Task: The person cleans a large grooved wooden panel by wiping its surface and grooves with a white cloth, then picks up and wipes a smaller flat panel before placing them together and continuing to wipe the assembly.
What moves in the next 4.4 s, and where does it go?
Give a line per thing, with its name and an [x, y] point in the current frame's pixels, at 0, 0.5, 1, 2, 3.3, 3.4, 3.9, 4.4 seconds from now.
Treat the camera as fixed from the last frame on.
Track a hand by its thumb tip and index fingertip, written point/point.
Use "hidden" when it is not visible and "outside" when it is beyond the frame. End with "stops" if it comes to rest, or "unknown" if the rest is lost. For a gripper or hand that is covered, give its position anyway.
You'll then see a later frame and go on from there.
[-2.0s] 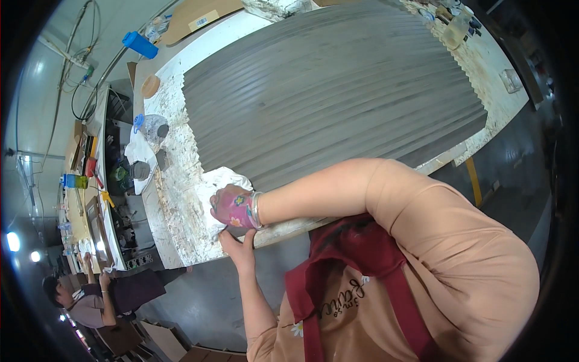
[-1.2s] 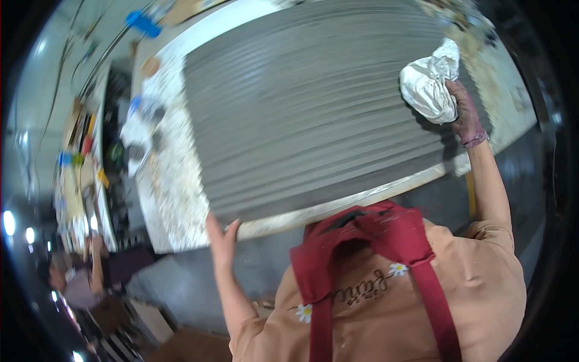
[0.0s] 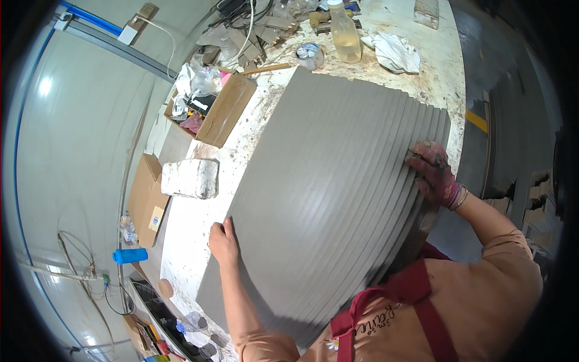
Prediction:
panel of grey wooden slats: [315, 195] [339, 204] [336, 199] [311, 263] [309, 265] [311, 258] [319, 248] [319, 232]
left hand: [227, 220]/[224, 232] [253, 191]/[247, 194] [253, 189]/[245, 197] [385, 286]/[354, 272] [237, 347]/[236, 341] [234, 338]/[234, 333] [246, 339]/[243, 336] [239, 337]/[236, 336]
right hand: [424, 180]/[412, 163] [449, 176]/[445, 169] [404, 249]/[405, 254] [385, 224]/[371, 210] [387, 109]/[378, 85] [394, 80]/[388, 60] [398, 84]/[401, 73] [398, 95]/[399, 82]

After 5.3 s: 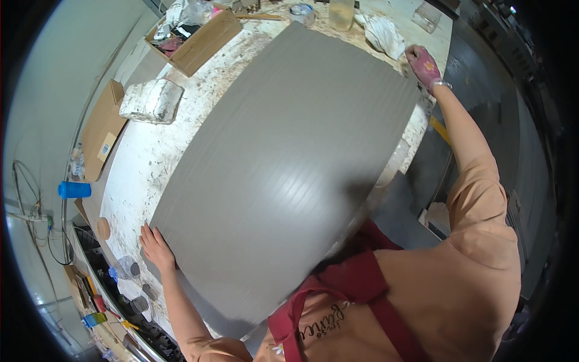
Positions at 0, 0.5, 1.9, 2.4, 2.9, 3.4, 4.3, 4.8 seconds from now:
panel of grey wooden slats: [285, 172] [275, 162] [281, 153] stops
white wiping cloth: [384, 34] [379, 32] [438, 78] [413, 82] outside [374, 1] [409, 42] [410, 51]
clear bottle of yellowish liquid: [341, 12] [341, 12] [341, 12] [341, 12] [341, 12] [361, 24] [360, 19] [361, 18]
left hand: [156, 231]/[145, 225] [198, 206]/[179, 200] [405, 35]/[413, 46] [397, 33]/[406, 39] [324, 57]/[325, 61] [366, 35]/[353, 18] [349, 13]/[369, 4] [354, 15]/[373, 9]
right hand: [408, 55]/[408, 53] [390, 49]/[389, 41] [473, 78]/[453, 71] [418, 92]/[395, 84] outside [386, 21]/[379, 4] [420, 40]/[404, 32] [423, 53]/[408, 45]

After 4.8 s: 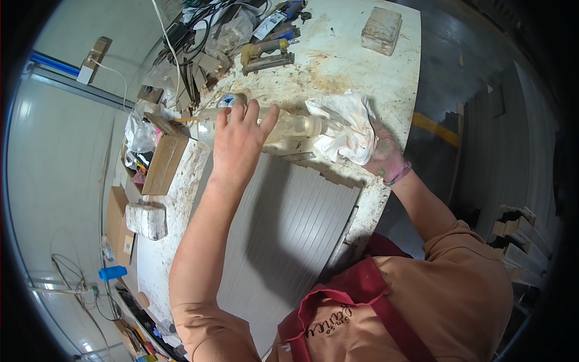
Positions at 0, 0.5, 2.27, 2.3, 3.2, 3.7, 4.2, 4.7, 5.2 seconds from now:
white wiping cloth: [346, 127] [345, 129] [207, 163] [206, 162] [225, 113] [207, 195] [203, 174] [199, 174] [204, 146]
clear bottle of yellowish liquid: [262, 127] [272, 130] [262, 99] stops
left hand: [252, 131]/[273, 105] [261, 132]/[283, 106] [184, 275]/[178, 272] [184, 276]/[178, 273] [182, 273]/[176, 270] [183, 277]/[179, 275] [182, 273]/[179, 271] [183, 272]/[179, 271] [187, 278]/[182, 276]
right hand: [367, 118]/[346, 112] [361, 114]/[340, 112] [212, 161]/[214, 152] [212, 167]/[214, 159] [230, 127]/[229, 121] [218, 213]/[216, 207] [202, 200]/[201, 195] [201, 197]/[200, 193] [209, 164]/[203, 155]

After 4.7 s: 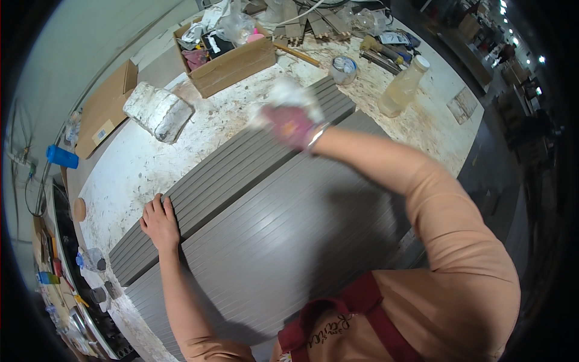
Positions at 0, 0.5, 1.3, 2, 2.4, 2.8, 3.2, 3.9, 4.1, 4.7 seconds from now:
panel of grey wooden slats: [270, 226] [269, 230] [273, 221] [275, 219] [267, 216] [266, 217] [257, 232] [252, 224] [257, 227] [266, 219]
white wiping cloth: [286, 100] [311, 79] [326, 77] [322, 79] [226, 149] [213, 158] [310, 94] [217, 145] [252, 118] [318, 81]
right hand: [269, 123]/[266, 119] [302, 98]/[297, 86] [323, 76]/[323, 65] [306, 95]/[303, 86] [231, 162]/[223, 153] [208, 177]/[204, 173] [287, 106]/[291, 101] [201, 167]/[201, 158] [237, 137]/[240, 124] [303, 101]/[305, 90]

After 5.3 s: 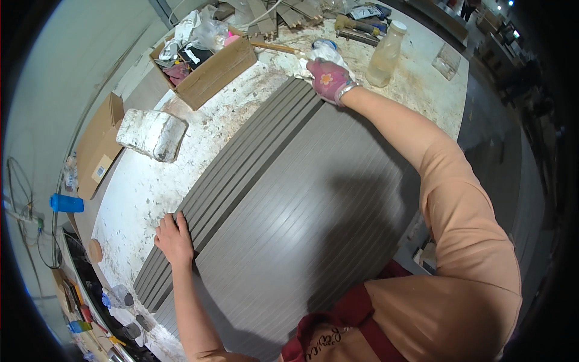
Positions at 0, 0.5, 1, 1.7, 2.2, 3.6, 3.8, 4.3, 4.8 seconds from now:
panel of grey wooden slats: [282, 213] [275, 217] [272, 225] [267, 233] [264, 233] [255, 255] [259, 250] [252, 266] [257, 249]
white wiping cloth: [321, 63] [321, 61] [288, 82] [262, 101] [252, 106] [243, 142] [171, 225] [264, 119] [146, 259]
left hand: [180, 217]/[174, 220] [179, 218]/[173, 221] [165, 233]/[165, 238] [166, 230]/[167, 238] [164, 228]/[164, 237] [145, 277]/[147, 277] [144, 278]/[147, 278] [143, 274]/[145, 273] [141, 277]/[139, 272]
right hand: [312, 80]/[311, 75] [316, 60]/[314, 50] [278, 101]/[277, 88] [252, 126]/[253, 119] [239, 122]/[249, 104] [241, 156]/[233, 145] [181, 242]/[181, 241] [257, 131]/[249, 115] [157, 281]/[149, 274]

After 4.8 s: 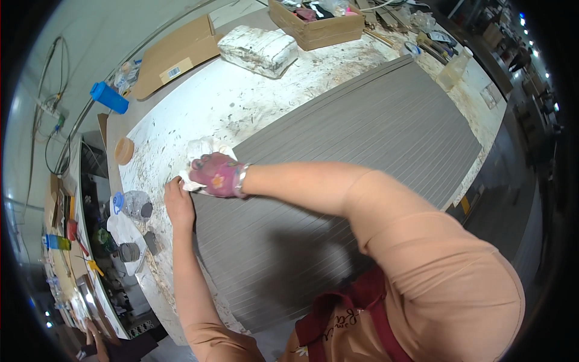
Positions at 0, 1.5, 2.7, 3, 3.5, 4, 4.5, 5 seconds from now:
panel of grey wooden slats: [326, 186] [318, 187] [298, 206] [297, 205] [303, 204] [296, 207] stops
white wiping cloth: [206, 159] [196, 176] [241, 145] [214, 164] [200, 186] [323, 104] [235, 134] [209, 153]
left hand: [181, 183]/[179, 180] [170, 196]/[177, 192] [172, 191]/[187, 185] [169, 193]/[186, 184] [164, 193]/[187, 179] [177, 192]/[186, 184] stops
right hand: [208, 188]/[200, 179] [205, 197]/[196, 190] [261, 160]/[248, 155] [231, 176]/[218, 178] [213, 204]/[202, 202] [325, 115]/[319, 104] [244, 150]/[230, 142] [215, 172]/[204, 167]

